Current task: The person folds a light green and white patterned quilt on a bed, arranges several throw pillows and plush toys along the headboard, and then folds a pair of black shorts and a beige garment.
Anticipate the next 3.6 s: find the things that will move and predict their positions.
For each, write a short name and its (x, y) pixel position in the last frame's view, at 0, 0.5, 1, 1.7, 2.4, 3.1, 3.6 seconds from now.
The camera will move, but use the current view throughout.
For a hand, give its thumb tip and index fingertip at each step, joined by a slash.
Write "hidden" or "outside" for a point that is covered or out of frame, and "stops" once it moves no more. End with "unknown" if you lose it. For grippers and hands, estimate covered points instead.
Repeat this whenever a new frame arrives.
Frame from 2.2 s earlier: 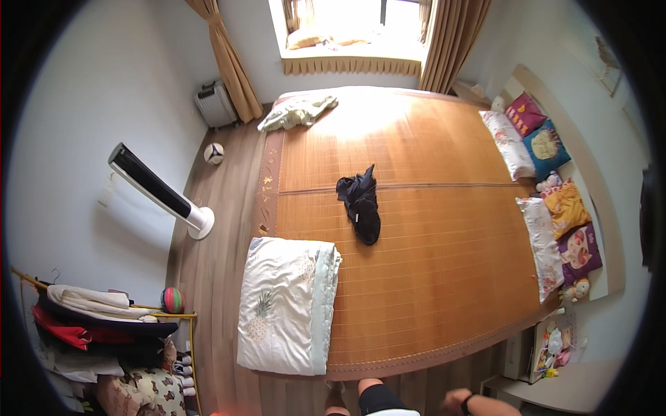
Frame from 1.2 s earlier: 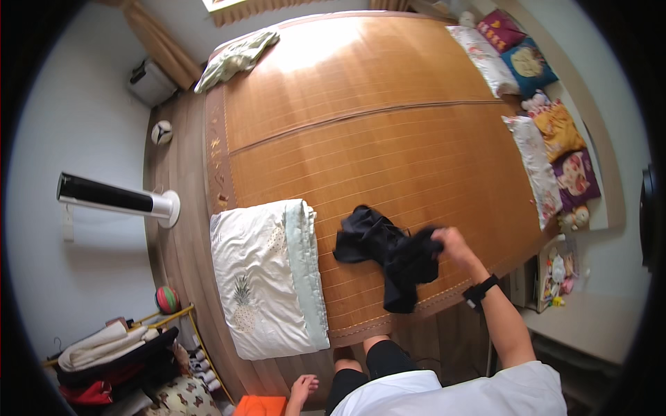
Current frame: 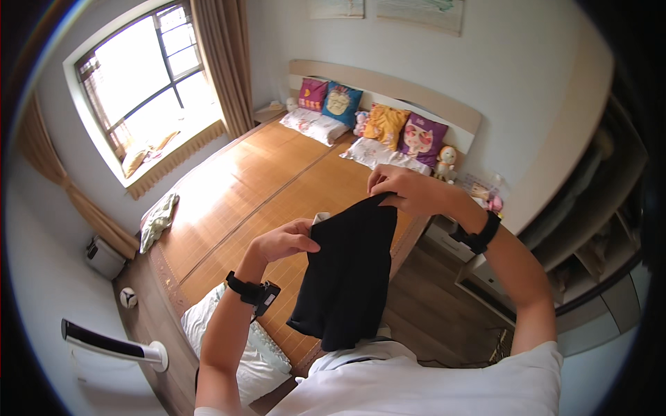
black shorts: (349, 270) (383, 215) (375, 217) (317, 184) (346, 236) (360, 274) (287, 206)
left hand: (315, 244)/(329, 237) (348, 229)/(348, 253) (308, 221)/(294, 225) (237, 195)/(236, 188) (318, 296)/(307, 293) (338, 322)/(336, 323) (230, 228)/(226, 226)
right hand: (382, 204)/(376, 197) (421, 153)/(412, 151) (418, 160)/(426, 150) (386, 139)/(376, 128) (383, 208)/(381, 207) (395, 255)/(395, 255) (323, 158)/(331, 157)

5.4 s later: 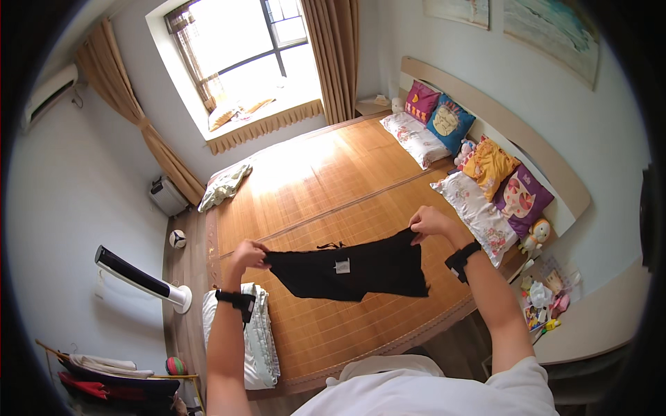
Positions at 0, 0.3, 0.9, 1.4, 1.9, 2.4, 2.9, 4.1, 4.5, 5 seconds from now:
black shorts: (349, 270) (347, 256) (355, 272) (384, 335) (390, 281) (371, 186) (375, 276) (394, 305) (406, 289) (410, 289)
left hand: (265, 259)/(271, 257) (269, 220)/(274, 217) (312, 330)/(313, 323) (346, 369)/(348, 367) (333, 273)/(336, 273) (291, 205)/(296, 197) (398, 331)/(396, 327) (338, 300)/(330, 300) (382, 249)/(381, 247) (374, 272)/(371, 262)
right hand: (416, 225)/(412, 228) (407, 196)/(401, 196) (418, 299)/(415, 298) (436, 349)/(433, 349) (444, 254)/(442, 257) (441, 203)/(437, 201) (421, 295)/(425, 296) (434, 349)/(430, 344) (437, 328)/(438, 328) (451, 308)/(451, 313)

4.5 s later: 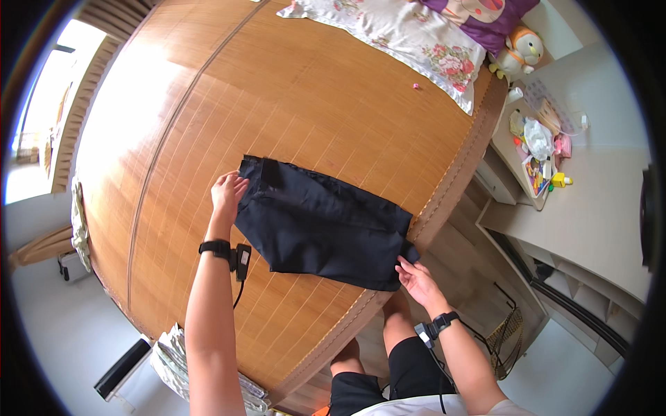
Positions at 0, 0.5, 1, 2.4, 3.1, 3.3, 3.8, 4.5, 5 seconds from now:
black shorts: (323, 227) (329, 224) (331, 227) (313, 208) (323, 277) (326, 255) (326, 241) (213, 331) outside
left hand: (244, 179)/(242, 175) (257, 223)/(244, 208) (260, 232)/(240, 211) (317, 291)/(297, 286) (296, 325)/(298, 308) (285, 249)/(286, 253) (305, 223)/(284, 215) (218, 374)/(204, 365) outside
right hand: (408, 265)/(409, 260) (420, 222)/(422, 223) (413, 180)/(415, 181) (368, 258)/(377, 231) (380, 296)/(362, 280) (359, 235)/(353, 220) (336, 249)/(373, 206) (261, 362)/(259, 330) outside

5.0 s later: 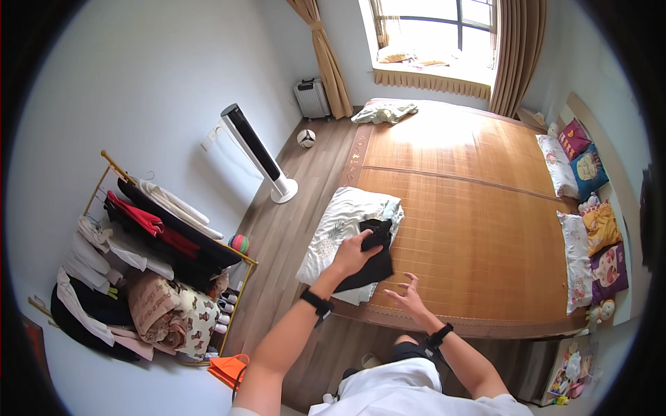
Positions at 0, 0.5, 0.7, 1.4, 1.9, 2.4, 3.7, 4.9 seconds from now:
black shorts: (373, 258) (368, 244) (345, 238) stops
beige dotted garment: (385, 111) (385, 111) (385, 111) (385, 111) (385, 111) (385, 111) (379, 152) (377, 175)
left hand: (384, 246)/(374, 231) (348, 221)/(342, 213) (322, 214)/(317, 209) (259, 226)/(261, 229) (285, 198)/(285, 202) (341, 136)/(340, 139) (357, 90)/(360, 92) (350, 136)/(368, 141)
right hand: (391, 291)/(409, 275) (377, 314)/(392, 311) (358, 323)/(372, 325) (344, 263)/(347, 274) (325, 269)/(323, 276) (345, 232)/(341, 238) (350, 148)/(366, 159) (367, 107)/(373, 110)

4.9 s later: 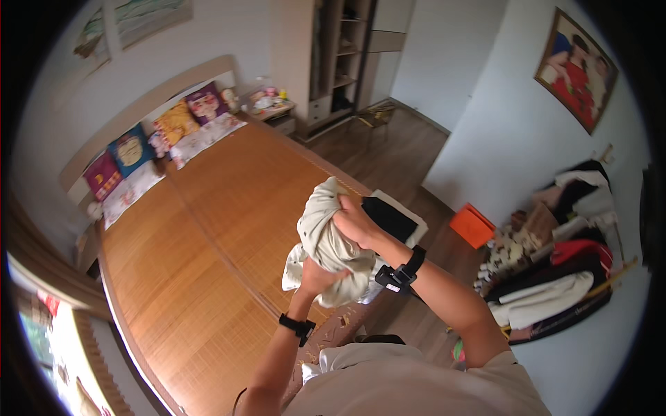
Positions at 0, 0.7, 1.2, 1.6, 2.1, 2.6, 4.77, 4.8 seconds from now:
beige dotted garment: (331, 244) (379, 223) (370, 251) (351, 257) (358, 260) (357, 250) (366, 242) (366, 242)
left hand: (349, 270)/(333, 241) (366, 211)/(379, 211) (378, 252)/(359, 237) (337, 252)/(344, 256) (361, 257)/(342, 240) (356, 251)/(333, 235) (397, 335)/(392, 338) (394, 330)/(389, 333)
right hand: (334, 203)/(326, 204) (396, 241)/(406, 208) (381, 257)/(382, 228) (365, 253)/(365, 240) (376, 268)/(377, 264) (411, 301)/(411, 300) outside outside

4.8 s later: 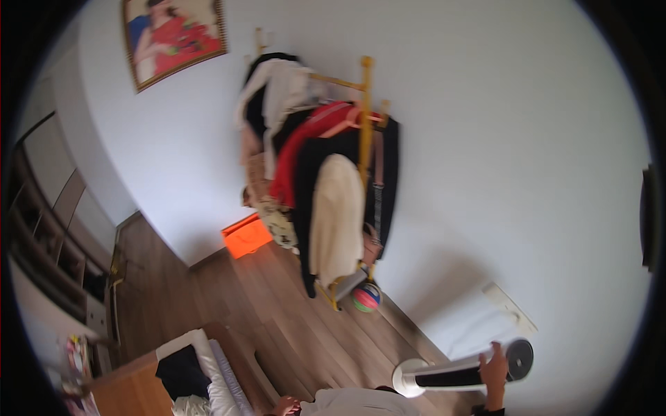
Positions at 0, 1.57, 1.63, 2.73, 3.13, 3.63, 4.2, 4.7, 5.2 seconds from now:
left hand: (289, 401)/(293, 405) (164, 300)/(167, 301) (154, 295)/(157, 296) (102, 302)/(103, 299) (81, 251)/(83, 253) (106, 304)/(107, 304) (92, 293)/(96, 295) (98, 251)/(99, 253) (129, 168)/(131, 166)
right hand: (474, 354)/(485, 341) (209, 243)/(212, 246) (205, 240)/(208, 242) (145, 235)/(146, 238) (131, 229)/(133, 231) (115, 232)/(117, 234) (125, 235)/(127, 237) (146, 233)/(147, 237) (129, 242)/(131, 244)

